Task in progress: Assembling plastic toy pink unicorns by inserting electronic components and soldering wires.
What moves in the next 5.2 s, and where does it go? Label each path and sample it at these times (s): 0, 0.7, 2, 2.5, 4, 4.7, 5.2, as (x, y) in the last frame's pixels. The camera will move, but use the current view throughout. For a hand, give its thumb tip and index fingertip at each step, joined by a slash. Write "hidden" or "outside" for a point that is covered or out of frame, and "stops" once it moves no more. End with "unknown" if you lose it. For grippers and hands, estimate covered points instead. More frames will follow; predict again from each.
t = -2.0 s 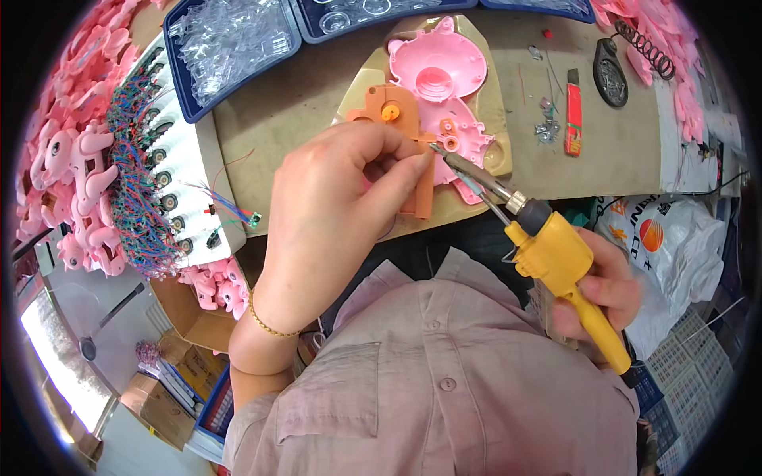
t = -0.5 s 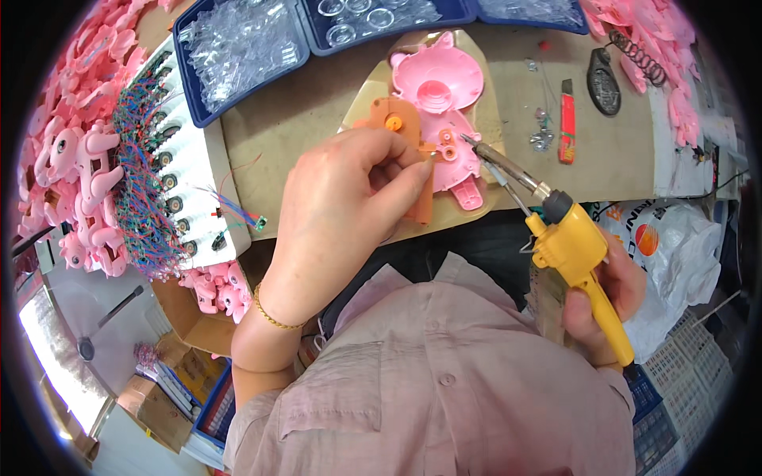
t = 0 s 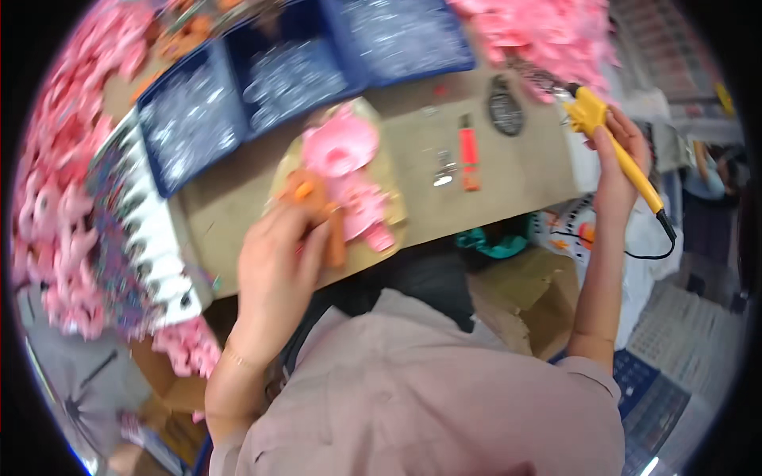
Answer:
yellow soldering gun: (588, 114) (564, 112) stops
orange gearbox module: (317, 212) (319, 229) hidden hidden (352, 237) (352, 237) (338, 229)
wire harness with speaker and circuit board: hidden (271, 249) (281, 235) (283, 228) (303, 221) (301, 208) (280, 192)
left hand: (320, 232)/(314, 229) (290, 267)/(284, 265) (280, 257)/(270, 235) (270, 271)/(260, 259) (290, 269)/(278, 241) (279, 262)/(276, 234) (287, 197)/(280, 189)
right hand: (600, 131)/(610, 110) (306, 201)/(307, 192) (312, 254)/(293, 241) (294, 230)/(297, 225) (283, 230)/(274, 213) (364, 168)/(361, 150) (360, 181)/(359, 168)

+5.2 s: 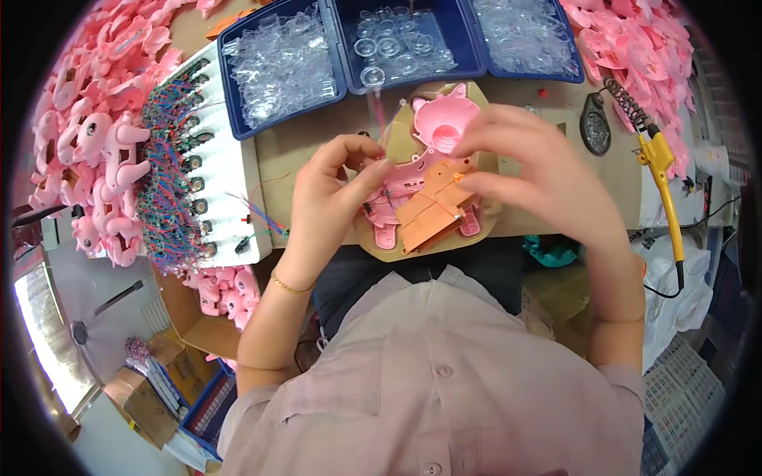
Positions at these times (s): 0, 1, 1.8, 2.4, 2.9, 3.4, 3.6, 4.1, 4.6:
orange gearbox module: (433, 207) (414, 244) (414, 244) (414, 244) (414, 244) (415, 206) (412, 204) (415, 194) (435, 186)
wire harness with speaker and circuit board: (376, 155) (390, 162) (404, 150) (416, 155) (384, 154) (369, 150) stops
left hand: (388, 162)/(379, 153) (373, 125)/(384, 119) (403, 158)/(394, 148) (409, 161)/(400, 152) (385, 152)/(385, 140) (346, 134)/(365, 127) (365, 221)/(358, 196) (360, 240)/(363, 204) (422, 215)/(428, 177)
right hand: (475, 167)/(475, 154) (474, 229)/(472, 217) (417, 190)/(421, 180) (435, 188)/(429, 177) (435, 222)/(432, 195) (453, 221)/(425, 174) (453, 217)/(422, 172) (458, 225)/(438, 168) (471, 199)/(462, 161)

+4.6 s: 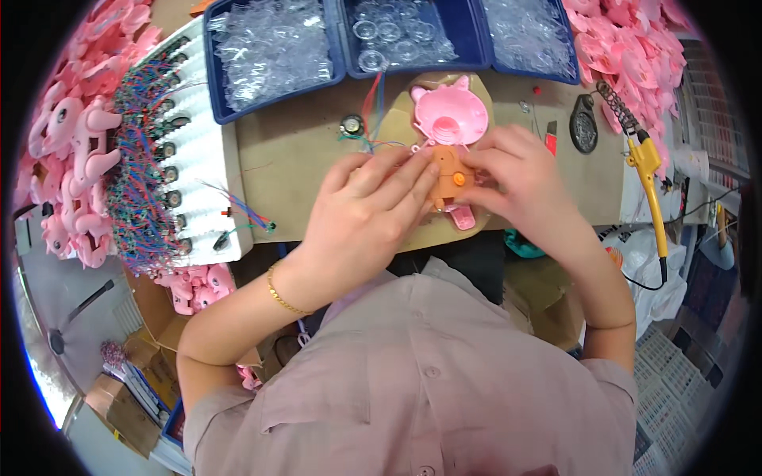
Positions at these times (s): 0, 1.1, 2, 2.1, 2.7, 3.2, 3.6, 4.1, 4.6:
wire harness with speaker and circuit board: (369, 137) (397, 157) (414, 146) (414, 146) (406, 153) (407, 155) (417, 180) (417, 178) (427, 180)
left hand: (422, 208)/(430, 169) (393, 170)/(395, 151) (399, 159)/(395, 151) (398, 157)/(394, 150) (393, 162)/(392, 155) (395, 159)/(393, 155) (401, 214)/(411, 191) (406, 225)/(422, 186) (419, 223)/(433, 201)
right hand: (470, 192)/(464, 154) (392, 116)/(378, 102) (458, 133)/(449, 118) (458, 135)/(447, 120) (459, 122)/(465, 118) (525, 140)/(518, 122) (497, 200)/(490, 182) (483, 225)/(489, 203) (505, 205)/(497, 205)

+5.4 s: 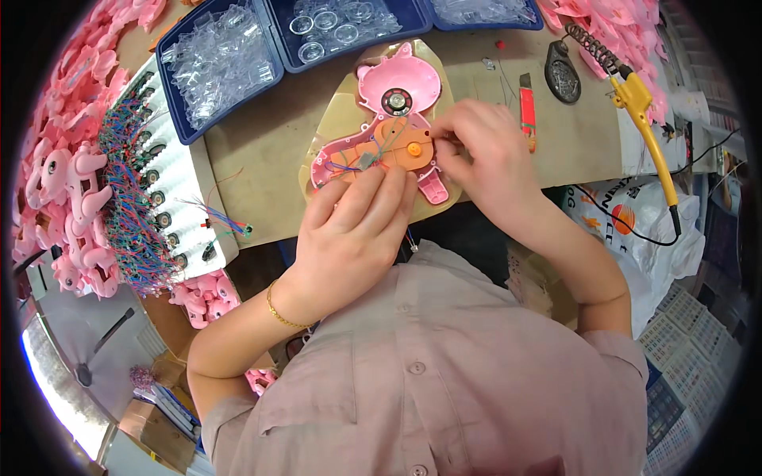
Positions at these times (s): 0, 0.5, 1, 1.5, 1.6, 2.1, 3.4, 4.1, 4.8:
pink unicorn shell half with blue linkage: hidden hidden hidden hidden hidden hidden (78, 77) (90, 61) hidden
left hand: (386, 213)/(403, 180) (391, 208)/(413, 174) (397, 215)/(412, 177) (397, 232)/(416, 198) (401, 240)/(432, 197) (128, 64)/(129, 66) (98, 81)/(93, 83) (104, 76)/(107, 73) unknown
right hand: (448, 141)/(440, 128) (452, 152)/(450, 139) (457, 152)/(453, 138) (426, 47)/(421, 37) (387, 15)/(382, 8) (416, 22)/(402, 8) (449, 61)/(445, 37) (459, 76)/(453, 56) (483, 98)/(484, 60)

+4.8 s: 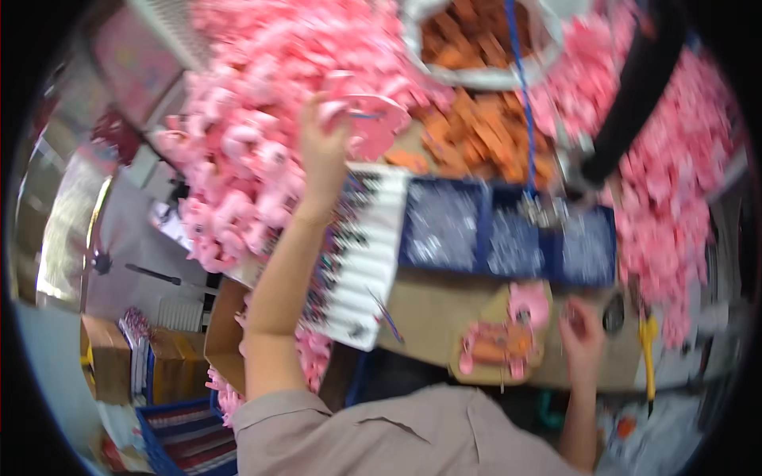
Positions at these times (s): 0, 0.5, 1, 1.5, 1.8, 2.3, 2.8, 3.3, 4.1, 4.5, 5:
pink unicorn shell half with blue linkage: (361, 119) (429, 286) (515, 308) (437, 310) (460, 312) (500, 325) (496, 326) (510, 327) (525, 328) (519, 329) (490, 336)
clear plastic dome: (568, 315) (533, 353) (534, 350) (535, 346) (535, 346) hidden hidden hidden hidden hidden hidden
left hand: (341, 122)/(321, 98) (367, 297)/(390, 279) (417, 289)/(467, 276) (417, 336)/(430, 306) (446, 315)/(448, 303) (484, 348)/(481, 332) (483, 349)/(482, 332) (483, 351)/(497, 328) (483, 353)/(500, 338) (485, 374)/(510, 354) (449, 388)/(467, 374)
right hand: (561, 323)/(570, 301) (531, 364)/(538, 350) (560, 311)/(557, 286) (503, 385)/(498, 371) (491, 373)/(491, 364) (497, 351)/(502, 341) (497, 347)/(503, 342) (521, 342)/(524, 335) (528, 342)/(514, 318) (523, 342)/(511, 316) (513, 353)/(491, 319)

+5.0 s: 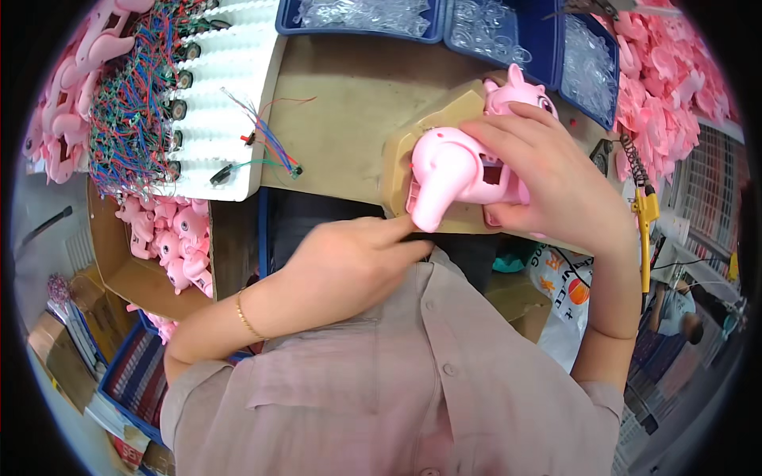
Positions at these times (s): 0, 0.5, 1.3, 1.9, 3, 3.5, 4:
pink unicorn shell half: (416, 196) (416, 196) hidden hidden hidden hidden (522, 152)
pink unicorn shell half with blue linkage: (482, 161) (477, 158) (503, 154) (499, 152) (504, 145) (488, 159) (541, 201)
left hand: (394, 248)/(425, 225) (388, 200)/(405, 165) (460, 199)/(502, 144) (480, 201)/(498, 143) (483, 201)/(507, 145) (478, 189)/(464, 131) (479, 263)/(493, 200)
right hand: (502, 195)/(468, 131) (501, 203)/(467, 131) (492, 219)/(476, 236) (518, 86)/(517, 81) (578, 64)/(552, 85) (510, 82)/(504, 80) (602, 212)/(595, 133)

